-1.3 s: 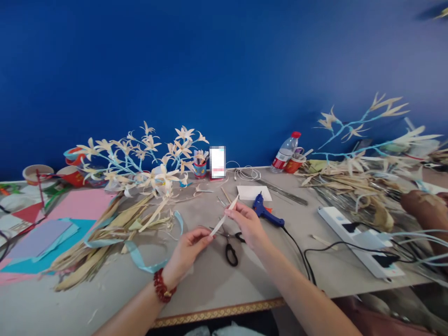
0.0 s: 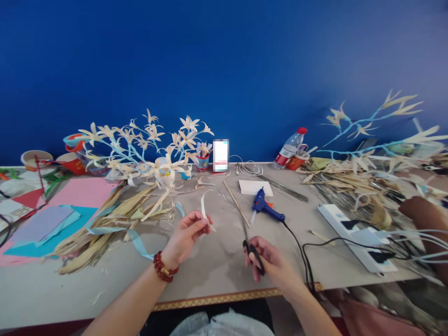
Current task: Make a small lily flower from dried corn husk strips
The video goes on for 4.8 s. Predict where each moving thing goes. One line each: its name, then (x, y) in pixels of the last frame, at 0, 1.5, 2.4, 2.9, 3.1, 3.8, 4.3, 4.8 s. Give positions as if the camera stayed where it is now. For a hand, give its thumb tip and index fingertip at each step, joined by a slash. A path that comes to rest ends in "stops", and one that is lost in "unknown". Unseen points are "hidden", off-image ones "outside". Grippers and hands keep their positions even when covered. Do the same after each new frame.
black-handled scissors: (249, 245) (220, 245) (223, 248) (232, 260) (231, 260) (230, 258) (232, 253) (222, 247)
right hand: (249, 252)/(251, 253) (220, 255)/(223, 258) (224, 259)/(226, 261) (236, 273)/(241, 271) (238, 274)/(243, 272) (231, 272)/(242, 270) (234, 265)/(240, 266) (222, 257)/(226, 260)

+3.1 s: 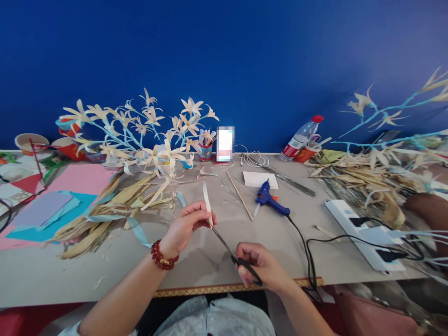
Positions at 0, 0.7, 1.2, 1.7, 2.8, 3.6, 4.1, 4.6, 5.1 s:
black-handled scissors: (233, 255) (232, 253) (235, 248) (225, 242) (228, 245) stops
left hand: (211, 213)/(208, 220) (213, 215)/(207, 222) (208, 206)/(209, 212) (213, 210)/(213, 214) (215, 213)/(216, 220) (214, 213)/(214, 222) (215, 213)/(215, 223) (214, 214)/(214, 225) (217, 218)/(216, 230)
right hand: (240, 271)/(245, 266) (233, 267)/(243, 264) (236, 260)/(241, 260) (224, 252)/(228, 253) (229, 258)/(231, 257) (222, 254)/(232, 257) (224, 254)/(233, 258) (225, 257)/(233, 259) (227, 258)/(232, 256)

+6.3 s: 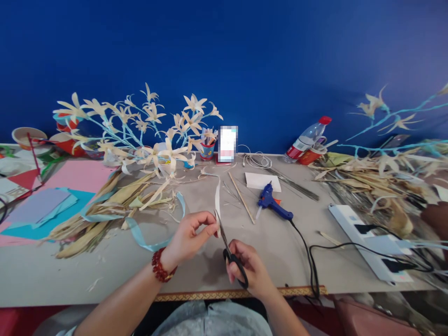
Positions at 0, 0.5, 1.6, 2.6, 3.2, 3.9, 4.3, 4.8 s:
pale corn husk strip: (217, 203) (216, 204) (217, 229) (216, 227) (220, 232) (220, 218) (217, 216) (207, 213)
black-handled scissors: (228, 250) (228, 250) (232, 247) (229, 243) (231, 208) (240, 204) (240, 205) (222, 215)
left hand: (219, 224)/(216, 233) (218, 225)/(217, 234) (218, 223)/(216, 234) (216, 222)/(215, 233) (220, 229)/(220, 235) (214, 215)/(214, 219) (215, 216)/(215, 217) (204, 211)/(204, 215)
right hand: (231, 266)/(234, 263) (231, 265)/(234, 262) (231, 260)/(237, 259) (223, 255)/(234, 257) (220, 227)/(229, 215) (226, 216)/(235, 211) (225, 217)/(232, 212) (219, 220)/(229, 223)

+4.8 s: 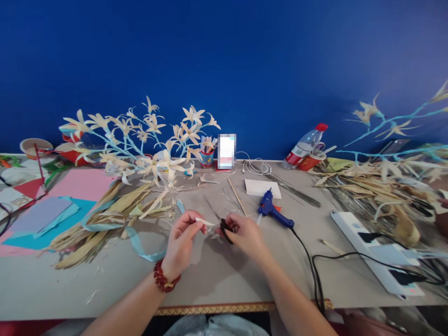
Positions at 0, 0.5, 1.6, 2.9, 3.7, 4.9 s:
pale corn husk strip: (205, 222) (203, 221) (210, 225) (213, 226) stops
black-handled scissors: (221, 223) (212, 238) stops
left hand: (202, 219)/(202, 224) (202, 219)/(200, 223) (208, 225)/(209, 227) (207, 223)/(212, 227) (212, 226)/(212, 235) (210, 226)/(213, 231)
right hand: (218, 228)/(228, 231) (220, 252)/(223, 236) (214, 225)/(213, 229) (219, 223)/(219, 229) stops

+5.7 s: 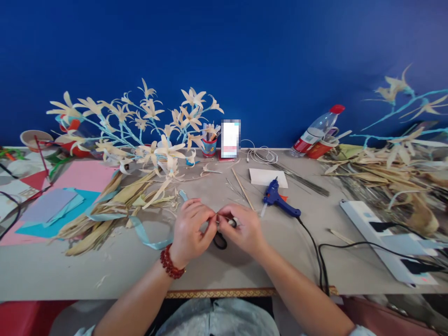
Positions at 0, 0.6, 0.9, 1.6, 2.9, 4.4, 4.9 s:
pale corn husk strip: (217, 219) (215, 219) (218, 220) (215, 215) (211, 210) (216, 219) (219, 213)
left hand: (213, 219)/(216, 225) (211, 218)/(215, 224) (212, 218)/(214, 225) (208, 215)/(212, 222) (204, 214)/(208, 220) (214, 217)/(211, 225) (216, 215)/(215, 218)
right hand: (220, 218)/(218, 221) (219, 220)/(216, 219) (228, 211)/(227, 216) (227, 211)/(224, 210) (233, 205)/(230, 208) (219, 216)/(221, 218) (227, 206)/(222, 205)

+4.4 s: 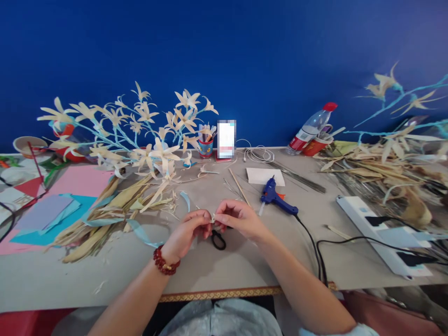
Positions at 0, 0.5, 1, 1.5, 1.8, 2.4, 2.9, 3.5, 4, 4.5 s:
pale corn husk strip: (213, 219) (216, 213) (212, 216) (212, 219) (212, 219) (211, 220) (212, 220) (210, 217) (202, 201) (211, 178)
left hand: (211, 218)/(208, 226) (213, 215)/(212, 219) (211, 217)/(211, 218) (207, 219)/(212, 221) (209, 219)/(212, 225) (207, 220)/(209, 227) (206, 220)/(208, 227) (205, 215)/(206, 223) (201, 200)/(207, 201) (211, 179)/(213, 181)
right hand: (216, 216)/(218, 218) (223, 206)/(219, 205) (220, 215)/(215, 216) (217, 217)/(215, 220) (216, 217)/(215, 220) (215, 216)/(214, 218) (218, 215)/(217, 218) (233, 201)/(231, 203) (246, 190)/(240, 189) (258, 182)/(252, 181)

